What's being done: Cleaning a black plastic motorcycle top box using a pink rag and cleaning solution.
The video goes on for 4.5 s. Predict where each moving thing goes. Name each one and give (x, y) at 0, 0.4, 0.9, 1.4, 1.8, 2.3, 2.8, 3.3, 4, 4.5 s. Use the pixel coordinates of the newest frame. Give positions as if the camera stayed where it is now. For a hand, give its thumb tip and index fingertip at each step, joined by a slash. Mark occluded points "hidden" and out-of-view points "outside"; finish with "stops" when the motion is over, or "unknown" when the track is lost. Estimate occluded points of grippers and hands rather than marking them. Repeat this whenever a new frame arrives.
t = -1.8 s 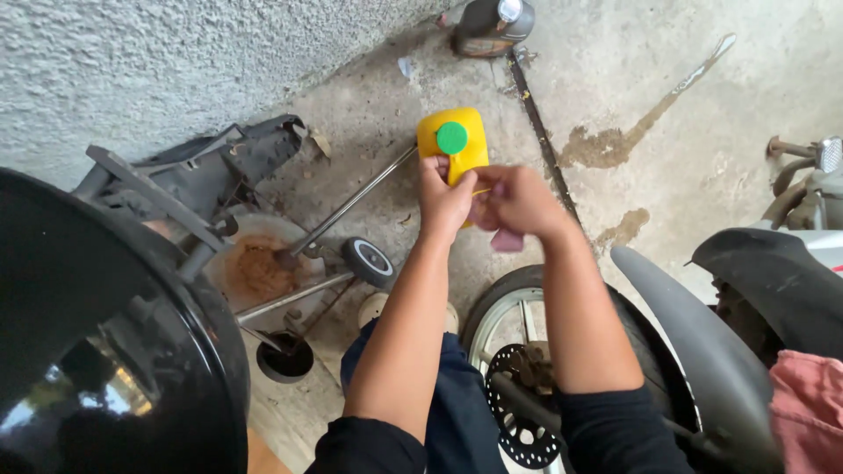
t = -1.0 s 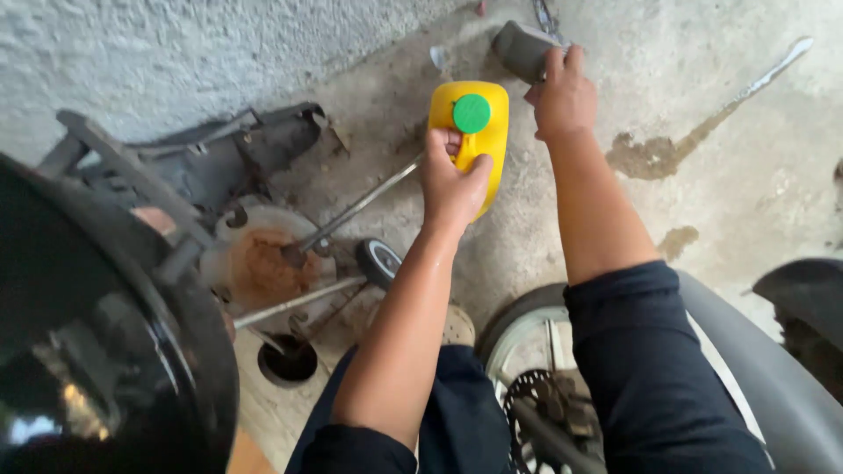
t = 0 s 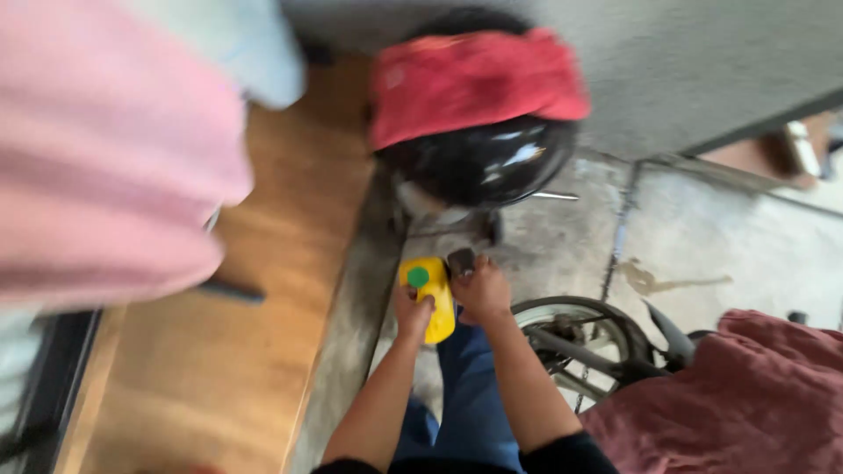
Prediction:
yellow jug with green cap: (428, 295) (244, 421) outside outside outside outside outside outside hidden hidden
dark grey oil bottle: (462, 266) (255, 391) outside outside outside outside outside outside hidden hidden
pink rag: (466, 311) (304, 406) outside outside outside outside outside outside outside outside
left hand: (430, 297)/(417, 292) (278, 385)/(260, 395) outside outside outside outside outside outside outside outside
right hand: (459, 278)/(475, 267) (267, 395)/(280, 366) outside outside outside outside outside outside outside outside

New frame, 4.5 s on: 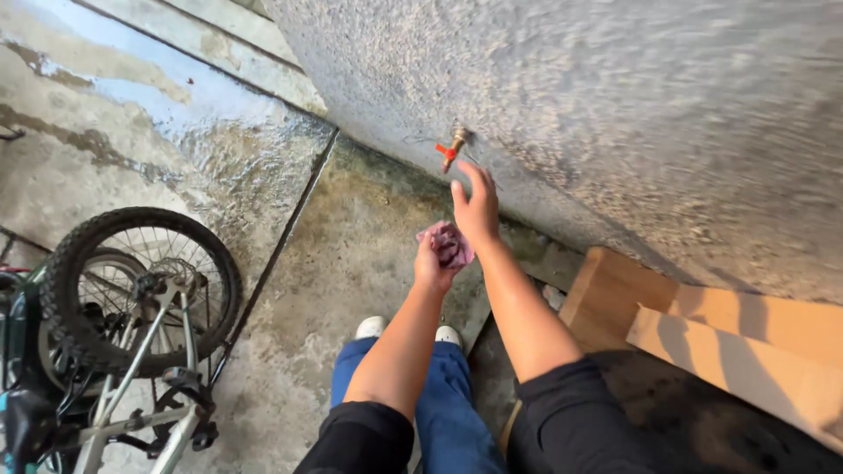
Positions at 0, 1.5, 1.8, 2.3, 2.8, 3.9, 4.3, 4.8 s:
pink rag: (448, 245) (447, 192) (443, 205) (439, 189) (444, 207) (439, 197) (439, 201) (443, 186)
left hand: (428, 235)/(445, 230) (432, 180)/(430, 169) (428, 187)/(440, 190) (420, 184)/(436, 181) (425, 194)/(435, 203) (420, 189)/(431, 180) (422, 177)/(431, 175) (443, 148)/(432, 139)
right hand: (456, 183)/(460, 163) (454, 191)/(445, 179) (451, 187)/(447, 187) (453, 187)/(442, 174) (455, 194)/(446, 188) (447, 189)/(443, 183) (448, 193)/(442, 192) (455, 169)/(445, 163)

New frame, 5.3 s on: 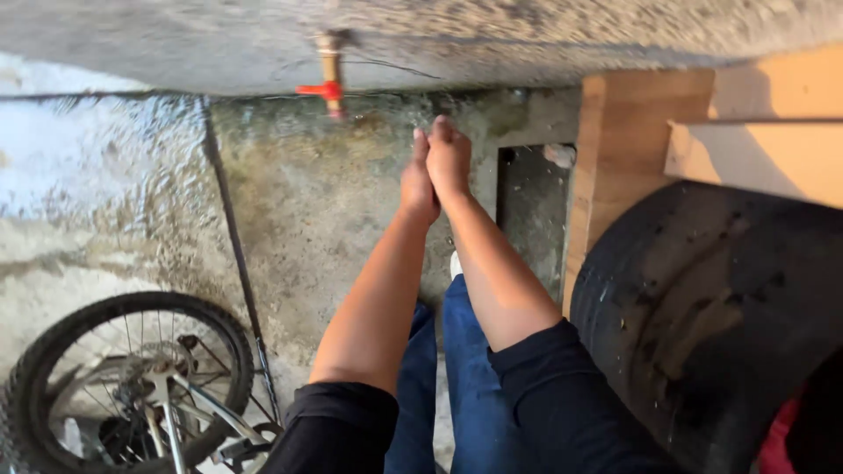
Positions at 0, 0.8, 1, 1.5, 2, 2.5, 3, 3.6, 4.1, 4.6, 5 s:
pink rag: (445, 151) (554, 174) (589, 167) (637, 173) (619, 125) (674, 77) (611, 85) (607, 178) (597, 203) (730, 158) (747, 174)
left hand: (414, 132)/(447, 134) (547, 148)/(543, 157) (559, 130)/(558, 129) (585, 139)/(583, 141) (561, 115)/(564, 114) (579, 100)/(583, 101) (558, 105)/(561, 104) (572, 147)/(573, 148) (591, 164)/(594, 163) (736, 150)/(731, 168) (789, 148)/(772, 173)
right hand: (441, 117)/(431, 140) (562, 180)/(580, 172) (622, 174)/(619, 182) (629, 151)/(659, 153) (611, 124)/(624, 118) (658, 66)/(687, 72) (602, 95)/(617, 73) (599, 178)/(631, 175) (591, 206)/(610, 194) (784, 180)/(758, 169) (753, 193)/(743, 178)

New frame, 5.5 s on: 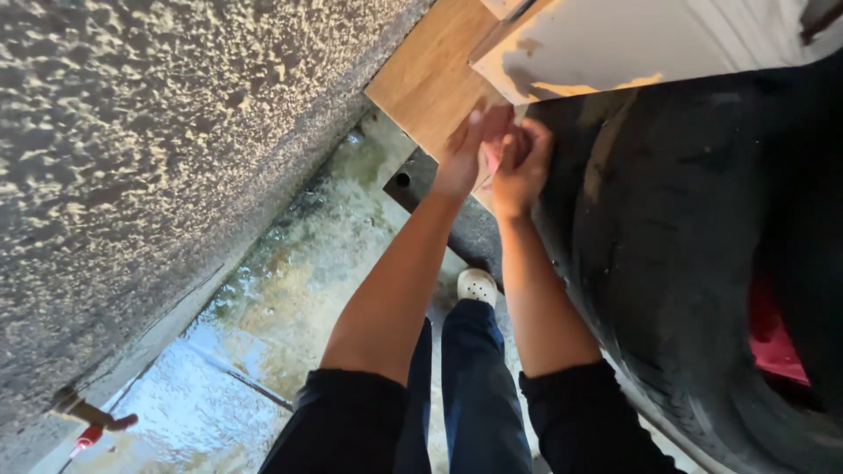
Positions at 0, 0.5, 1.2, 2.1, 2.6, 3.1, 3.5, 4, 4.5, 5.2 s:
pink rag: (502, 138) (477, 146) (447, 165) outside outside outside (323, 470) (235, 376) (230, 353) (225, 325)
left hand: (477, 118)/(484, 105) (408, 181)/(419, 174) (390, 215)/(404, 207) (651, 455)/(655, 442) outside outside (289, 465)/(295, 446) (185, 371)/(194, 352) (178, 350)/(176, 329) (179, 350)/(198, 319)
right hand: (511, 138)/(531, 125) (455, 165)/(484, 144) (444, 189)/(429, 159) outside/(714, 463) outside outside (362, 462)/(354, 441) (67, 443)/(23, 441) (57, 467)/(68, 461) (211, 309)/(195, 326)

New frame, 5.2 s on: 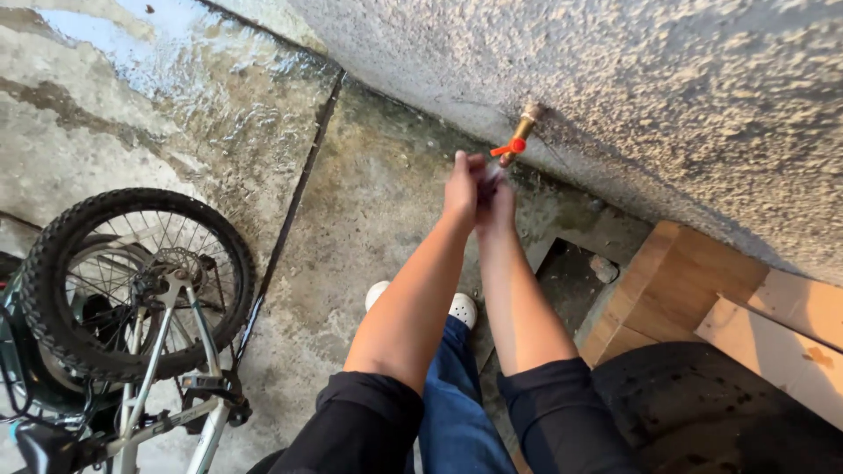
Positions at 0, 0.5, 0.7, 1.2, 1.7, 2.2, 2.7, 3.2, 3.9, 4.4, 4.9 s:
pink rag: (489, 184) (484, 180) (487, 185) (495, 182) hidden hidden hidden outside outside outside outside
red tap handle: (508, 147) (508, 147) (501, 150) (523, 134) stops
left hand: (461, 154)/(483, 159) (469, 148)/(478, 138) (488, 155)/(484, 136) (457, 140)/(475, 146) (568, 233)/(555, 242) (647, 357)/(635, 362) outside outside outside outside outside
right hand: (494, 167)/(478, 159) (492, 164)/(478, 154) (494, 164)/(490, 154) (513, 153)/(501, 157) (569, 216)/(537, 233) (675, 365)/(648, 369) outside outside outside outside outside

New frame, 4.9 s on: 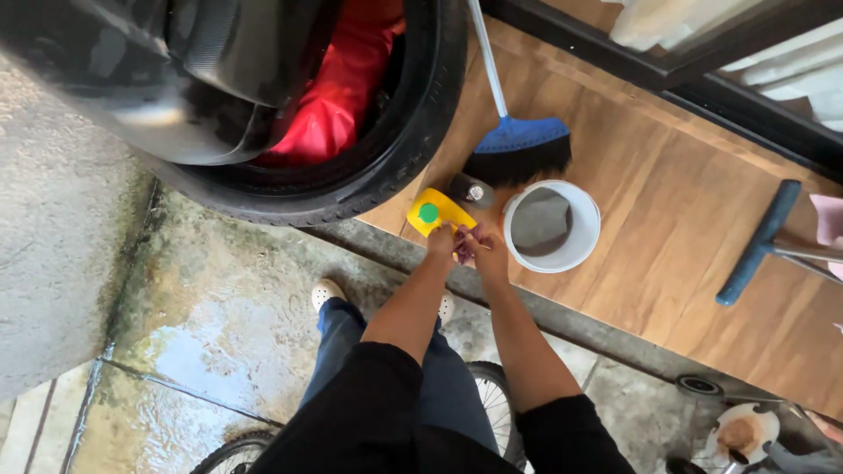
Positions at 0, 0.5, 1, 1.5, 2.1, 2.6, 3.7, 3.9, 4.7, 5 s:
yellow jug with green cap: (440, 219) (436, 250) (309, 283) (254, 247) (273, 227) (283, 207) (280, 215) (275, 234) (284, 234) (300, 241)
pink rag: (469, 245) (477, 222) (240, 208) (194, 196) (296, 146) (321, 228) (289, 225) (282, 225) (305, 80) (244, 179)
left hand: (447, 215)/(457, 215) (450, 239)/(456, 248) (256, 233)/(302, 242) (218, 208)/(251, 203) (220, 188)/(240, 197) (232, 199)/(271, 204) (224, 232)/(214, 224) (225, 239)/(218, 230) (282, 235)/(240, 230) (294, 255)/(260, 240)
right hand: (466, 234)/(466, 237) (462, 224)/(463, 218) (191, 196)/(248, 210) (168, 189)/(198, 190) (288, 139)/(281, 134) (306, 231)/(295, 178) (313, 272)/(294, 277) (280, 235)/(257, 231) (313, 74)/(317, 77) (265, 162)/(229, 154)

